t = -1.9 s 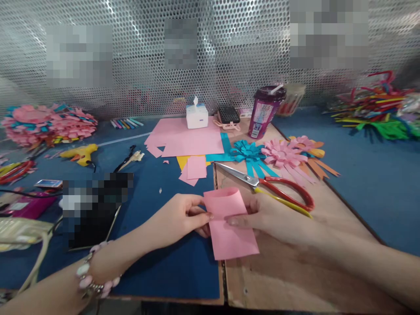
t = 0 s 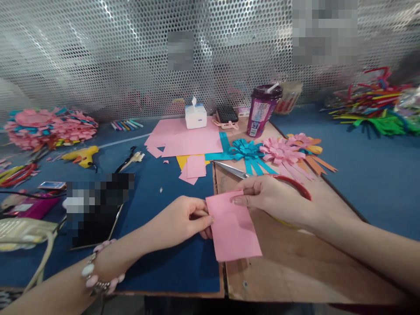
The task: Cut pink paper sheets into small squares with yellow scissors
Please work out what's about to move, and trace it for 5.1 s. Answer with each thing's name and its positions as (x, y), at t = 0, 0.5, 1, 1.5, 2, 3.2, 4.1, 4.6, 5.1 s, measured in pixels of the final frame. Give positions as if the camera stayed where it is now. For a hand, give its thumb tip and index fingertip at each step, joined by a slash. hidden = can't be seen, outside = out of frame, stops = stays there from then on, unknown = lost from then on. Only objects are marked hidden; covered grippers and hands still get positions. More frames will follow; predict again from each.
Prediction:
pink paper sheet: (233, 227) (233, 228) (229, 221) (221, 203) (219, 200) (210, 213) (224, 216) (222, 206) (200, 185)
left hand: (215, 220)/(216, 227) (215, 220)/(217, 227) (215, 210)/(218, 213) (210, 198)/(213, 198) (205, 191)/(205, 195) (188, 176)/(197, 185) (198, 185)/(205, 189) (206, 197)/(208, 193) (190, 175)/(187, 175)
right hand: (228, 204)/(234, 202) (230, 194)/(238, 204) (227, 203)/(222, 204) (226, 203)/(213, 207) (225, 210)/(213, 212) (227, 221)/(225, 223) (233, 194)/(243, 208) unknown

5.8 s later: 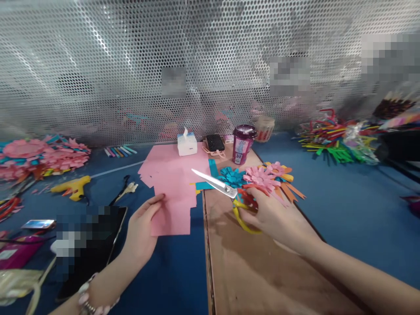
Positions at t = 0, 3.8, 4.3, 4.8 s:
pink paper sheet: (173, 201) (175, 195) (183, 197) (199, 215)
scissors with yellow and red handles: (236, 196) hidden hidden (261, 229)
left hand: (163, 201)/(163, 196) (167, 200)/(163, 188) (173, 205)/(168, 187) (186, 221)/(181, 199)

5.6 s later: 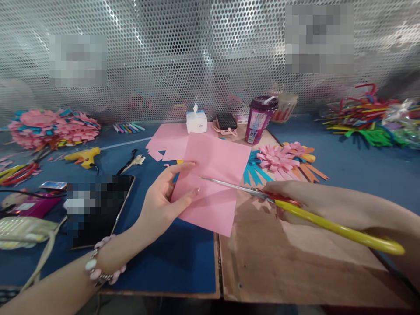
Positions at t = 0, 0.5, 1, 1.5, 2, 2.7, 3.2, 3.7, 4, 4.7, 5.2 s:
pink paper sheet: (211, 183) (211, 183) (211, 183) (209, 181) (209, 182) (208, 184) (206, 183) (205, 182) (206, 182) (203, 184) (200, 179)
scissors with yellow and red handles: hidden hidden (277, 204) (270, 201) (269, 201) (268, 202) (267, 201) (266, 201) (268, 201) (265, 203) (261, 201)
left hand: (197, 189)/(193, 166) (196, 189)/(192, 167) (197, 191)/(192, 167) (194, 191)/(191, 167) (194, 191)/(192, 168) (194, 191)/(192, 168) (193, 192)/(190, 167) (193, 192)/(188, 165) (192, 192)/(182, 156) (190, 191)/(185, 162) (186, 188)/(179, 156)

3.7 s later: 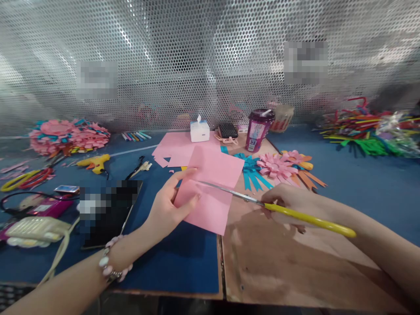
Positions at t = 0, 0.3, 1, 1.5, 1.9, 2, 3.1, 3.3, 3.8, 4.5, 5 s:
scissors with yellow and red handles: (265, 206) (267, 205) (265, 207) (260, 204) (262, 206) (261, 205) (258, 207) stops
left hand: (198, 196)/(194, 171) (197, 195)/(189, 163) (195, 194)/(191, 168) (192, 191)/(186, 163) (191, 191)/(185, 162) (191, 191)/(184, 161) (194, 193)/(189, 163) stops
right hand: (273, 216)/(272, 220) (275, 219)/(275, 221) (276, 220)/(271, 220) (256, 217)/(261, 218) (267, 223)/(256, 218) (264, 221)/(256, 216) (254, 210)/(260, 218) (255, 208)/(254, 215) (255, 207)/(258, 217) (257, 208)/(267, 219) (255, 205)/(264, 219)

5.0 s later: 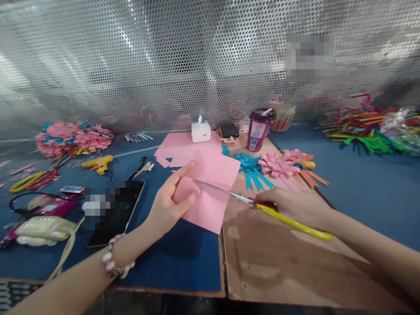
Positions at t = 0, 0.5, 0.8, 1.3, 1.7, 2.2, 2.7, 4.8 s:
pink paper sheet: (207, 186) (205, 183) (208, 187) (210, 189) (210, 188) (210, 189) (210, 190) (221, 189)
scissors with yellow and red handles: (257, 205) (255, 203) (254, 205) (255, 207) (254, 206) (254, 206) (254, 206) (250, 212)
left hand: (196, 192)/(191, 165) (195, 191)/(190, 163) (198, 196)/(192, 165) (199, 200)/(193, 166) (200, 200)/(193, 167) unknown
right hand: (256, 204)/(265, 218) (253, 214)/(258, 214) (252, 220)/(255, 215) (253, 221)/(253, 215) (249, 213)/(252, 215) (248, 212)/(252, 216) (251, 206)/(258, 217) (256, 198)/(255, 196)

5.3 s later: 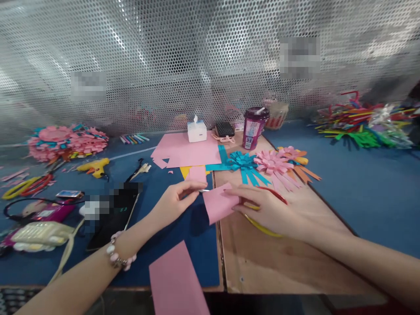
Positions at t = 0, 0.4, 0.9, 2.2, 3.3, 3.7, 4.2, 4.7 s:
pink paper sheet: (220, 203) (221, 195) (235, 170) (210, 186) (212, 195) (212, 195) (213, 196) (214, 201)
pink paper rectangle: (177, 283) (168, 300) (193, 265) (198, 229) stops
left hand: (198, 191)/(207, 186) (182, 288)/(220, 201) (194, 228)/(205, 180) (203, 191)/(202, 193) (204, 195)/(207, 195) (204, 195)/(207, 195) (205, 195)/(207, 195) (206, 198)/(206, 202)
right hand: (236, 204)/(223, 192) (234, 199)/(222, 191) (247, 178)/(240, 164) (208, 198)/(209, 195) (210, 196)/(209, 195) (209, 196)/(208, 195) (209, 196)/(207, 195) (208, 200)/(206, 197)

